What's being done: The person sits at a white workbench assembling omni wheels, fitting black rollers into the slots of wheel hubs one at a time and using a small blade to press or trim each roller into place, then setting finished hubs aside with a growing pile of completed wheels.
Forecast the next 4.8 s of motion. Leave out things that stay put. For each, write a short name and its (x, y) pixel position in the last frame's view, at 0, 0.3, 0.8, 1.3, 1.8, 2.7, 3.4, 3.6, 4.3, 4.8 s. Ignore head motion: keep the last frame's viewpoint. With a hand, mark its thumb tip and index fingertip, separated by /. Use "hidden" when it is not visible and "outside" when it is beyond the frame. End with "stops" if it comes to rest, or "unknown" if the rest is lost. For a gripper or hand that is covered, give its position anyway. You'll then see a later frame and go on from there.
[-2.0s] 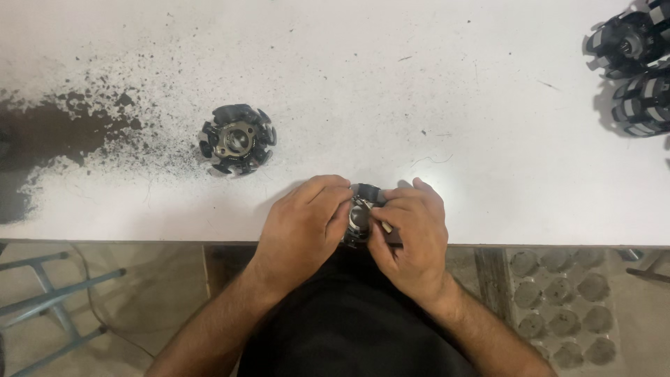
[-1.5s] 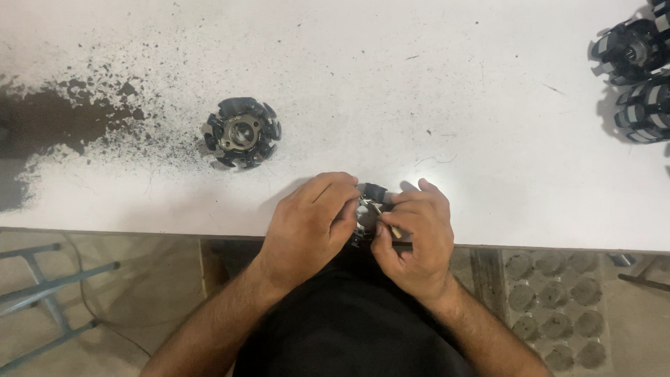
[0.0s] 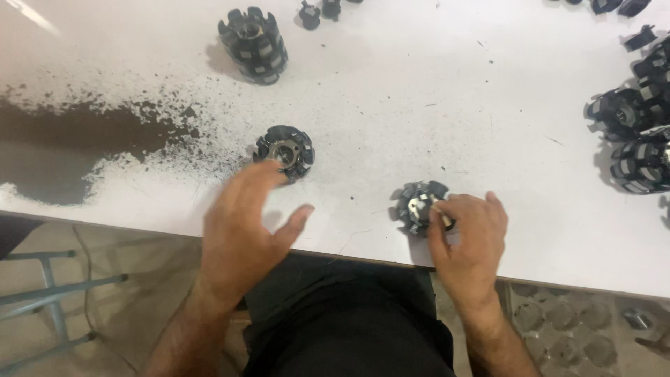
small blade with taped handle: (440, 215) (449, 216) (428, 224) (397, 229) (393, 232) (387, 238) (385, 237) (388, 237) (385, 236) (391, 226)
black slotted wheel hub: (423, 207) (480, 172) stops
black slotted wheel hub: (284, 153) (285, 145) (368, 221) (361, 230) (359, 226) (361, 223) (363, 223) (363, 220) (361, 221) (358, 224)
left hand: (309, 208)/(284, 171) (316, 162)/(265, 96) (376, 261)/(374, 179) (351, 239)/(344, 230) (360, 233)/(353, 223) (362, 229)/(358, 218) (364, 227)/(359, 223) (363, 224)/(358, 222) (362, 223)/(357, 220) (358, 223)/(352, 204)
right hand: (432, 214)/(440, 204) (443, 221)/(453, 214) (426, 231)/(436, 223) (387, 226)/(393, 214) (382, 227)/(390, 217) (381, 238)/(387, 227) (378, 236)/(383, 227) (381, 235)/(387, 225) (378, 235)/(380, 224) (383, 224)/(388, 218)

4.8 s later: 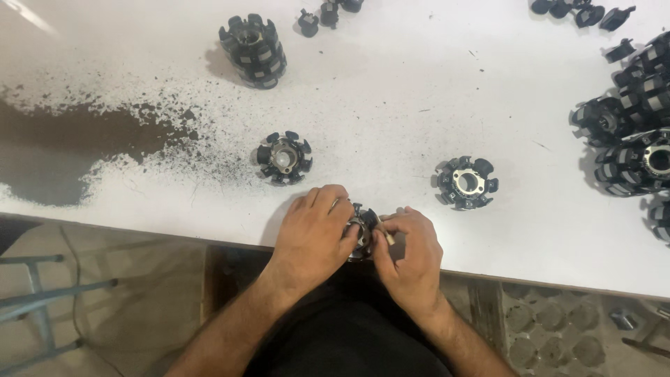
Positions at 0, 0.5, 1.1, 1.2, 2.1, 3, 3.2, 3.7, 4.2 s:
small blade with taped handle: (386, 234) (387, 233) (379, 248) (377, 248) (367, 232) (466, 215) (407, 237) (381, 232) (375, 238)
black slotted wheel hub: (354, 231) (352, 235) (359, 239) (357, 239) (361, 235) (459, 198) stops
black slotted wheel hub: (284, 157) (284, 157) (284, 157) (284, 157) (284, 157) (342, 209) (349, 226) (347, 223) (355, 223)
left hand: (354, 230)/(348, 212) (349, 225)/(350, 215) (351, 226)/(352, 213) (350, 227)/(351, 215) (344, 233)/(343, 227) (332, 241)/(342, 176) (332, 256)/(357, 194) (336, 241)/(329, 236) (356, 227)/(356, 210)
right hand: (378, 231)/(383, 226) (375, 231)/(382, 222) (370, 248)/(376, 237) (368, 249)/(373, 236) (368, 241)/(367, 232) (462, 222)/(475, 214) (403, 244)/(412, 232) (372, 228)/(377, 217) (371, 241)/(377, 230)

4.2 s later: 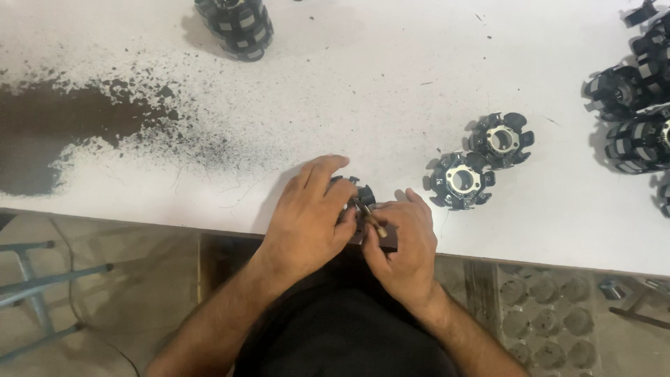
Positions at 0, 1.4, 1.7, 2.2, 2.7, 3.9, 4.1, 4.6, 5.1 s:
small blade with taped handle: (374, 222) (376, 221) (374, 222) (383, 209) (379, 209) (373, 220) (371, 223) (365, 220) outside
black slotted wheel hub: (352, 207) (347, 204) (345, 205) (343, 209) (345, 212) (350, 216) (346, 215) (343, 217) (388, 215)
left hand: (353, 211)/(353, 193) (348, 205)/(343, 202) (348, 207)/(343, 201) (345, 209)/(336, 186) (338, 203)/(336, 186) (338, 208)/(337, 196) (336, 212)/(331, 205) (336, 213)/(334, 205) (397, 243)/(396, 186)
right hand: (369, 226)/(376, 214) (369, 219)/(373, 208) (369, 217)/(368, 211) (376, 209)/(383, 200) (371, 209)/(376, 200) (366, 223)/(370, 210) (364, 223)/(368, 213) (360, 217)/(359, 206) outside

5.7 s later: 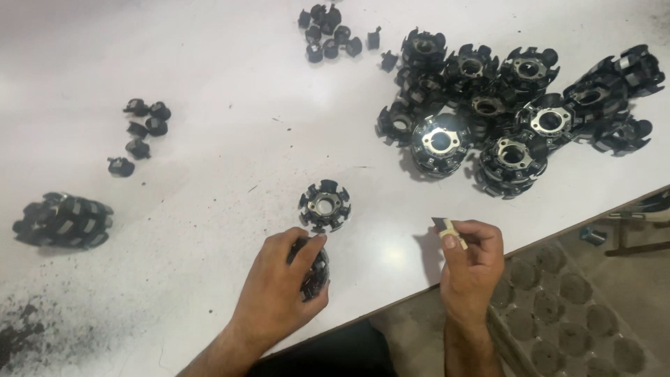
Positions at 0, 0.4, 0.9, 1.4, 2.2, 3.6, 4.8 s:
small blade with taped handle: (450, 231) (486, 240) hidden hidden (279, 277) (291, 290) (277, 293)
black slotted wheel hub: (325, 205) (343, 210) (390, 207) (436, 204) stops
black slotted wheel hub: (312, 281) (343, 203) hidden hidden (454, 195) stops
black slotted wheel hub: (306, 266) (339, 196) (475, 187) (471, 188) (464, 190) stops
black slotted wheel hub: (42, 221) (42, 221) (42, 221) (42, 221) (108, 251) (254, 321) (261, 320)
black slotted wheel hub: (69, 222) (69, 222) (69, 222) (69, 222) (129, 257) (158, 314) (158, 314)
black slotted wheel hub: (93, 223) (93, 223) (93, 223) (93, 223) (156, 258) hidden hidden
left hand: (326, 286)/(324, 236) (365, 234)/(368, 183) (479, 221)/(509, 176) (176, 345)/(172, 303) (150, 276)/(83, 231) (269, 338)/(237, 314) outside
right hand: (451, 239)/(464, 226) (490, 249)/(507, 240) unknown

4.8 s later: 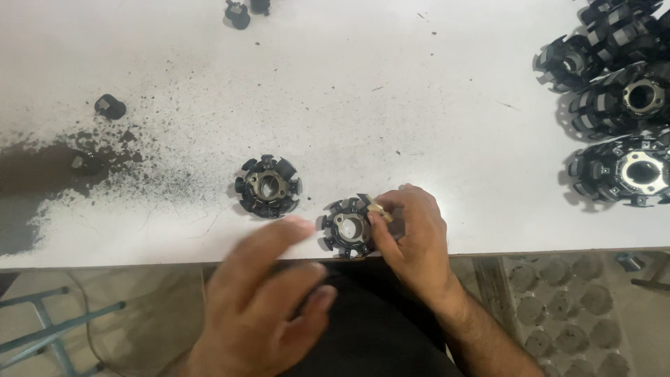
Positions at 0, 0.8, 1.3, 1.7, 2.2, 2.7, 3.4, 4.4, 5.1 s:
small blade with taped handle: (378, 208) (384, 244) (383, 245) (381, 242) (383, 241) (381, 244) (395, 231) (375, 246) (373, 248)
left hand: (329, 276)/(317, 256) (355, 231)/(349, 220) (354, 235)/(347, 225) (362, 230)/(352, 227) (357, 230)/(349, 229) (356, 231)/(350, 225) (345, 235)/(335, 212) (347, 226)/(345, 217) (341, 232)/(335, 226)
right hand: (374, 214)/(384, 203) (376, 241)/(382, 231) (373, 241)/(379, 229) (374, 239)/(378, 229) (374, 239)/(378, 229) (374, 242)/(377, 234) (387, 229)/(394, 222) (370, 245)/(375, 238) (367, 245)/(372, 239)

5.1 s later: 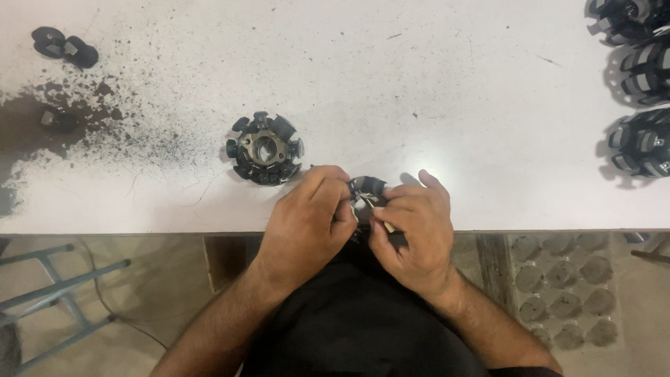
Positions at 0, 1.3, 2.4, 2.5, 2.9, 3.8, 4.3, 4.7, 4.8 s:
small blade with taped handle: (382, 220) (449, 172) (394, 224) (394, 225) (396, 221) stops
black slotted wheel hub: (363, 207) (466, 100) stops
black slotted wheel hub: (264, 148) (332, 193) (364, 204) stops
left hand: (347, 202)/(342, 195) (361, 223)/(322, 139) (364, 213)/(358, 201) (368, 218)/(362, 206) (367, 207)/(359, 204) (370, 208)/(364, 196) (372, 213)/(365, 203) (367, 205)/(358, 204) (367, 205)/(360, 200)
right hand: (375, 216)/(381, 210) (441, 179)/(459, 168) (387, 220)/(392, 210) (386, 219)/(391, 209) (386, 218)/(392, 209) (389, 218)/(394, 211) (386, 218)/(389, 210) (390, 219)/(397, 210) (389, 220)/(396, 211)

